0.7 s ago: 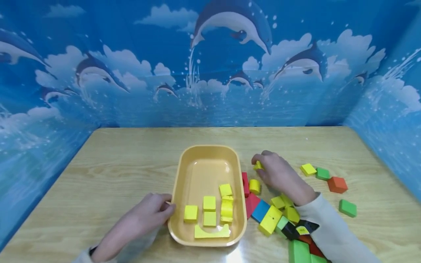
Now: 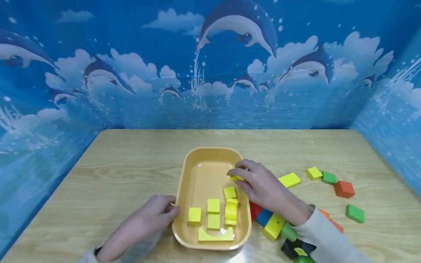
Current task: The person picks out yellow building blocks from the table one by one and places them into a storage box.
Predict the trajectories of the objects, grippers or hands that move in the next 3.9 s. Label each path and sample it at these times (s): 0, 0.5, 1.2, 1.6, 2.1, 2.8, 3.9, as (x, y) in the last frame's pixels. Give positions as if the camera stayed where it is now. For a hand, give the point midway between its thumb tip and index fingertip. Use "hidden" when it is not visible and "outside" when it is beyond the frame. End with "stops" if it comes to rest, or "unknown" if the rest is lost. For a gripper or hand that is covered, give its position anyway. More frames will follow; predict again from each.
small yellow square block: (236, 178) (232, 189) (230, 190) (229, 191) (229, 193) (221, 198) (224, 197)
right hand: (232, 179) (225, 190) (227, 189) (227, 189) (227, 193) (221, 201) (224, 203)

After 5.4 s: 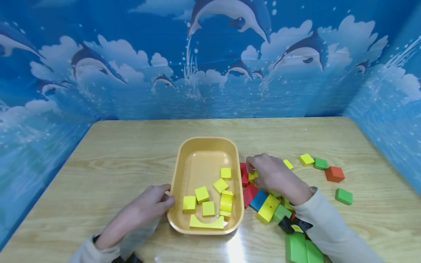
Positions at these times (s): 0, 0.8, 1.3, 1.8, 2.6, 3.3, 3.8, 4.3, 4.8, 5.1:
yellow cylinder block: (253, 175) (254, 167) (238, 164) (220, 178) stops
flat yellow rectangular block: (287, 164) (287, 164) (287, 164) (287, 164) (287, 164) (273, 169) (265, 163) (238, 161) (232, 176) (229, 182)
right hand: (251, 179) (252, 172) (239, 171) (231, 178) (271, 163) (271, 173) (263, 165) (236, 163) (226, 177) (227, 179)

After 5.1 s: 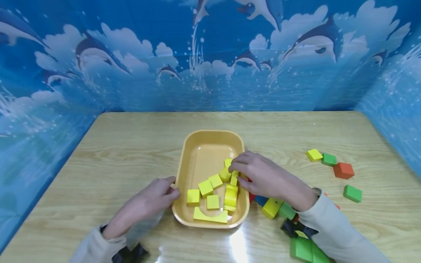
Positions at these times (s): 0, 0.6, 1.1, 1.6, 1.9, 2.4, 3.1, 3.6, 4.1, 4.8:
yellow cuboid block with hole: (272, 207) (272, 207) (272, 207) (272, 207) (268, 207) (267, 205) (259, 206) (250, 198) (228, 183) (222, 189)
right hand: (233, 174) (232, 181) (236, 172) (266, 195) (263, 203) (263, 197) (250, 205) (244, 195) (226, 186) (220, 190)

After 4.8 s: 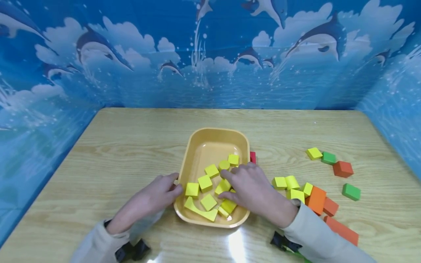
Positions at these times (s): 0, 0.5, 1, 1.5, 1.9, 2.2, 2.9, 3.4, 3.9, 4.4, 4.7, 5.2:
yellow cube block: (280, 183) (280, 183) (276, 181) (270, 177) (264, 171) (259, 161) (225, 169) (217, 177) stops
right hand: (220, 187) (229, 180) (275, 183) (271, 182) (264, 174) (259, 164) (223, 168) (215, 180) (215, 179) (215, 182) (218, 178) (260, 165)

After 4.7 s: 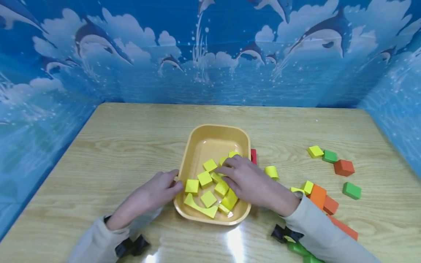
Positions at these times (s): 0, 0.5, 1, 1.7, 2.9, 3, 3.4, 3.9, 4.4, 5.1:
yellow cylinder block: (271, 172) (271, 172) (267, 171) (262, 150) (217, 144) stops
right hand: (219, 175) (261, 163) (262, 175) (257, 150) (244, 153) (252, 149) (290, 141) (301, 148) (309, 149) (319, 148)

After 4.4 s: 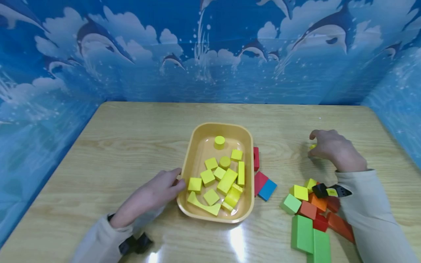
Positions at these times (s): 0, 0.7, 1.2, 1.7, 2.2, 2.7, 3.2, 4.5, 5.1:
flat yellow square block: (312, 147) (315, 149) (316, 148) (311, 149) (299, 147) (285, 143) (272, 139) (235, 161) (235, 162)
small green square block: hidden (329, 159) (329, 160) (322, 161) (306, 160) stops
right hand: (312, 147) (322, 146) (327, 151) (318, 151) (295, 150) (281, 146) (267, 143) (233, 161) (235, 160)

